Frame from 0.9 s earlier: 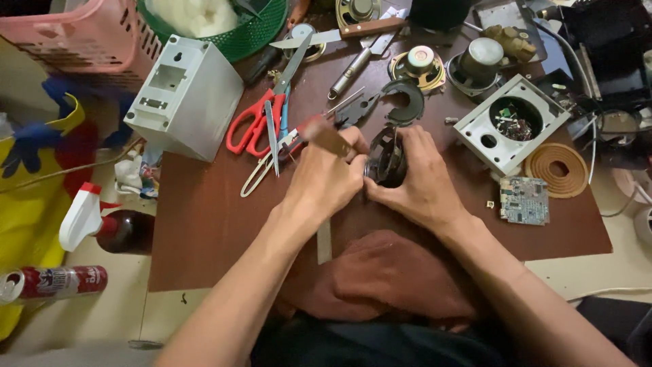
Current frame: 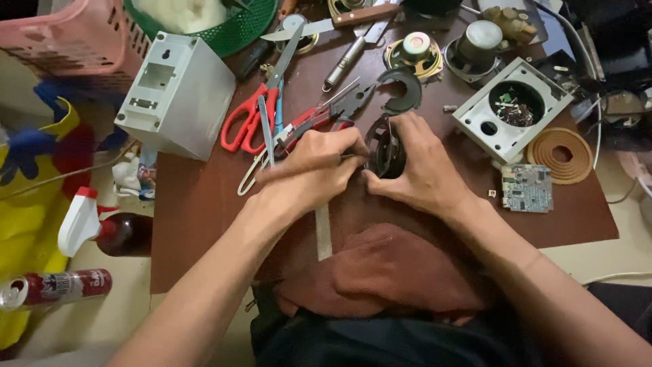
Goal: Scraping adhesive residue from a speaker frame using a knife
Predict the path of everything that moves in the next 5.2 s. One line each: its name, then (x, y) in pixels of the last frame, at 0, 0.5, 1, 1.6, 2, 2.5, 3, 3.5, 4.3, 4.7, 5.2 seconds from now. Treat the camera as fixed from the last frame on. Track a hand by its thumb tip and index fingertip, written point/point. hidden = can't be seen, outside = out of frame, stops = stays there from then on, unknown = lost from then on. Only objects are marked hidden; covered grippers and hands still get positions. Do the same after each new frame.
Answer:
wooden-handled knife: (310, 165) (299, 161) (302, 179) (293, 173) (295, 190) (291, 161) (307, 179) (293, 155) (291, 167) (295, 169) (303, 182)

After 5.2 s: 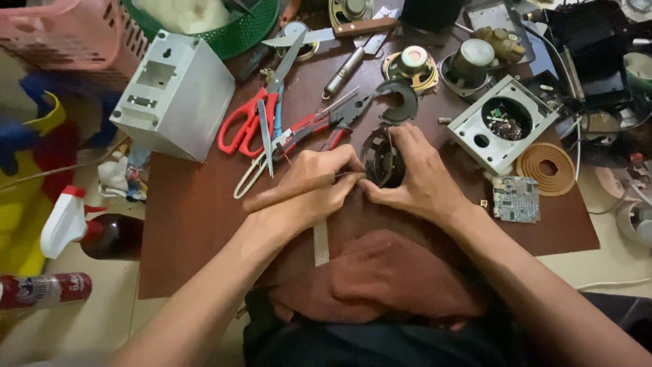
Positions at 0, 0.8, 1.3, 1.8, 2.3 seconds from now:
wooden-handled knife: (302, 188) (283, 188) (277, 183) (275, 170) (289, 202)
left hand: (358, 178)/(358, 172) (351, 172)/(356, 166) (351, 164)/(353, 160) (350, 165)/(353, 160) (352, 173)/(355, 168)

